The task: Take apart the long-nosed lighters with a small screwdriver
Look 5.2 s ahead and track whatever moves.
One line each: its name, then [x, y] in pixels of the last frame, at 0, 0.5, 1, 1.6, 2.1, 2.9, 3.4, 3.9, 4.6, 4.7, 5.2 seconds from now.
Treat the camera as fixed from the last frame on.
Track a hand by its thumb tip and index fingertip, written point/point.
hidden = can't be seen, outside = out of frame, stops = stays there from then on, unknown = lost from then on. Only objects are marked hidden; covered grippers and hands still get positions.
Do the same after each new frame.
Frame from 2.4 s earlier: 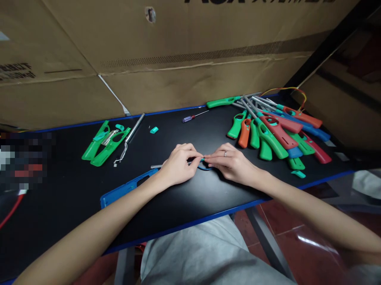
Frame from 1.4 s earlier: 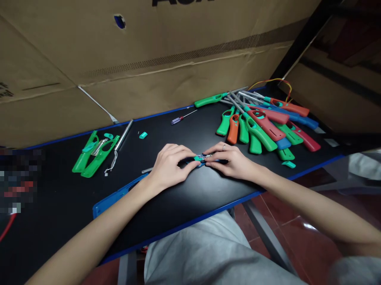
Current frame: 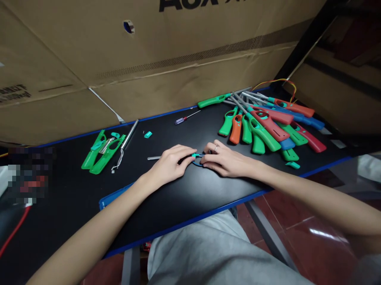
blue lighter body shell: [205, 160] [205, 160] [205, 159] [208, 160] [209, 159] [208, 157] [209, 157] [209, 159] [200, 165] [199, 165] [192, 163]
teal trigger piece: [195, 155] [193, 147] [157, 122] [199, 158] [202, 158] [197, 154] [198, 155] [200, 159] [197, 164] [196, 165] [191, 163]
metal nozzle tube with wires: [155, 158] [161, 157] [167, 157] [154, 157] [157, 156] [160, 151] [165, 151] [163, 152] [149, 156] [148, 157] [153, 141]
left hand: [194, 158]/[199, 153] [191, 151]/[196, 145] [162, 126]/[169, 117] [196, 160]/[200, 156] [199, 160]/[202, 161] [192, 156]/[195, 156] [191, 158]/[196, 160] [195, 161]/[197, 164] [185, 166]/[193, 160] [185, 166]/[193, 160] [183, 165]/[188, 157]
right hand: [205, 166]/[202, 165] [205, 166]/[200, 158] [204, 166]/[200, 154] [204, 167]/[200, 157] [204, 166]/[201, 156] [201, 162]/[204, 152] [201, 162]/[205, 154] [200, 165]/[205, 158] [199, 171]/[191, 161] [198, 171]/[190, 162] [189, 171]/[189, 151]

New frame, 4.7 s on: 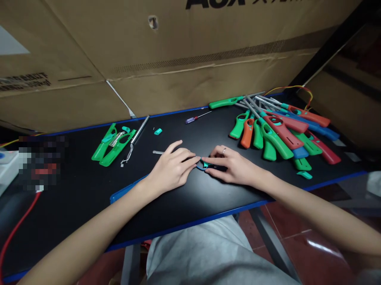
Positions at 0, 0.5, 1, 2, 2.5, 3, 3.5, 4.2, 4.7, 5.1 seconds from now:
blue lighter body shell: [210, 166] [202, 164] [191, 178] [174, 187] [170, 178] [169, 174] stops
teal trigger piece: [206, 165] [200, 163] [190, 167] [180, 174] hidden hidden hidden hidden [172, 171] [173, 171]
metal nozzle tube with wires: [159, 153] [165, 138] [187, 136] [196, 148] [193, 161] [194, 161] stops
small clear gas tank: hidden hidden [194, 182] [175, 192] hidden hidden hidden hidden [164, 176] [165, 177]
left hand: [195, 165]/[203, 161] [193, 165]/[199, 157] [195, 187]/[195, 160] [180, 209]/[188, 169] [177, 179]/[182, 172] [176, 173]/[181, 171] [175, 171]/[180, 170] [176, 172]/[182, 172] [176, 177]/[182, 164] [175, 176]/[180, 169]
right hand: [208, 172]/[200, 162] [198, 171]/[199, 151] [200, 156]/[191, 149] [193, 156]/[188, 156] [193, 165]/[189, 164] [193, 165]/[189, 163] [194, 165]/[189, 163] [194, 165]/[188, 163] [194, 165]/[189, 163] [196, 166]/[192, 164]

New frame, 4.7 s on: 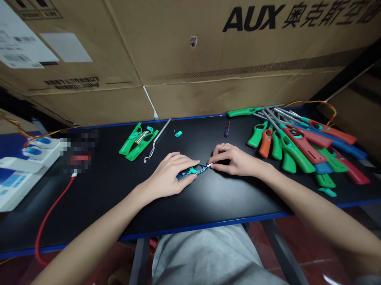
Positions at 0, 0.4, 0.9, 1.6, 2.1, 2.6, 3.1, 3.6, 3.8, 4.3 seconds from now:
blue lighter body shell: [190, 173] [191, 172] [191, 172] [190, 164] [191, 163] [190, 164] [190, 161] [187, 162] stops
teal trigger piece: [193, 170] [194, 170] [194, 169] [196, 160] [196, 160] [213, 150] [213, 150] [196, 157] [197, 159] [198, 162]
metal nozzle tube with wires: [213, 164] [215, 164] [217, 163] [221, 159] [222, 153] [235, 141] [227, 131] [220, 143] [217, 151] [225, 148]
small clear gas tank: [183, 175] [184, 175] [186, 176] [183, 165] [183, 164] [196, 158] [193, 148] [179, 168] [186, 167] [188, 164]
left hand: [195, 177]/[201, 165] [194, 176]/[199, 170] [194, 178]/[200, 162] [184, 169]/[187, 162] [185, 170]/[188, 163] [185, 170]/[187, 163] [197, 167]/[191, 137] [196, 153]/[194, 164] [197, 159]/[196, 167] [201, 168]/[201, 165]
right hand: [213, 167]/[207, 165] [215, 168]/[210, 166] [215, 168]/[210, 166] [222, 162]/[217, 159] [224, 156]/[218, 154] [236, 145]/[229, 143] [229, 135]/[220, 132] [221, 145]/[215, 145] [217, 152]/[214, 153] [199, 160]/[205, 170]

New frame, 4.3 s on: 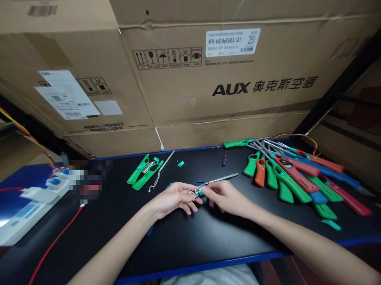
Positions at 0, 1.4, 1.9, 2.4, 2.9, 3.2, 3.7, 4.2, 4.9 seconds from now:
blue lighter body shell: [199, 185] [199, 185] [199, 185] [199, 185] [199, 185] [199, 185] [199, 185] [199, 185] [193, 197]
blue lighter cover half: [151, 229] [151, 229] [151, 229] [151, 229] [151, 229] [151, 229] [151, 229] [151, 229] [157, 212]
teal trigger piece: [199, 192] [191, 160] stops
metal nozzle tube with wires: [223, 178] [230, 178] [229, 178] [219, 183] [218, 184] [218, 185] [217, 184] [217, 184] [201, 185]
small clear gas tank: [190, 193] [183, 192] [170, 172] [177, 169] stops
green lighter casing halves: [145, 172] [145, 172] [145, 172] [145, 172] [146, 166] [152, 167] [124, 172] [109, 178] [115, 177]
metal nozzle tube with wires: [167, 162] [167, 162] [167, 162] [167, 162] [167, 162] [168, 159] [154, 158] [145, 159] [141, 161]
left hand: [202, 197]/[202, 194] [200, 192]/[197, 194] [179, 171]/[178, 169] [169, 193]/[164, 189] [157, 168]/[144, 154] [162, 167]/[157, 155] [145, 166]/[144, 161] [145, 167]/[142, 157] [190, 189]/[190, 174]
right hand: [200, 189]/[206, 200] [197, 192]/[197, 194] [197, 190]/[196, 191] [220, 187]/[215, 183] [220, 184]/[216, 185] [220, 184]/[215, 185] [220, 184]/[215, 185] [219, 184]/[214, 185] [206, 183]/[201, 184]

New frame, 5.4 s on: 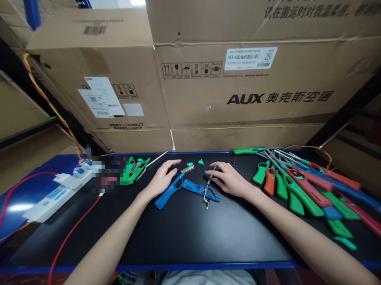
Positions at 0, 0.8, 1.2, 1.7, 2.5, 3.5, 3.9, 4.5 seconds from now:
blue lighter body shell: [199, 190] [196, 182] [192, 179] [199, 172] [183, 165] [171, 172] [170, 169] [169, 169]
blue lighter cover half: [170, 192] [181, 184] [185, 182] [175, 176] [157, 178] [161, 172] [158, 173] [152, 174]
teal trigger piece: [201, 162] [201, 162] [201, 162] hidden hidden hidden [171, 161] [172, 160]
metal nozzle tube with wires: [211, 178] [215, 169] [213, 165] [214, 162] [194, 156] stops
small clear gas tank: [187, 169] [187, 169] [188, 169] hidden hidden hidden hidden [162, 167]
green lighter casing halves: [133, 171] [133, 171] [133, 171] [133, 171] [133, 171] [133, 171] [133, 171] [146, 162]
red long-nosed lighter: [311, 188] [311, 188] [311, 188] [311, 188] [311, 188] [323, 197] [324, 196] [323, 189]
left hand: [177, 168]/[182, 162] [181, 180]/[183, 180] [191, 188]/[189, 165] [208, 177]/[209, 168] [186, 165]/[187, 160] [174, 182]/[171, 159] [169, 177]/[170, 158] [158, 158]/[158, 153]
right hand: [214, 178]/[206, 173] [208, 191]/[207, 189] [209, 181]/[206, 178] [229, 166]/[226, 159] [261, 155]/[260, 155] [273, 162]/[274, 159] [276, 160]/[274, 154] [274, 149]/[273, 145]

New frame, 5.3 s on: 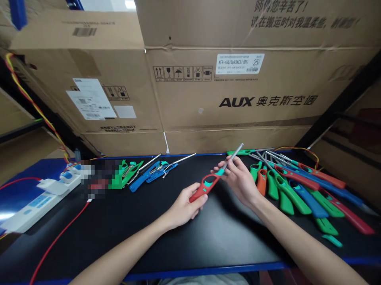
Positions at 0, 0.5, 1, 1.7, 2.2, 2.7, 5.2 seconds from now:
red long-nosed lighter: [205, 186] [194, 181] [187, 178] [195, 179] [207, 199] [205, 202] [209, 196]
small purple-handled screwdriver: hidden hidden [222, 172] [227, 168] [215, 184] [210, 184] hidden
left hand: [211, 196]/[207, 196] [199, 183]/[195, 188] [190, 178]/[193, 179] [194, 185]/[194, 177] [195, 199]/[210, 200] [196, 201]/[208, 204] unknown
right hand: [227, 162]/[226, 162] [221, 172]/[215, 164] [221, 169]/[221, 167] [241, 158]/[238, 158] [218, 183]/[216, 177] [208, 190]/[209, 184] unknown

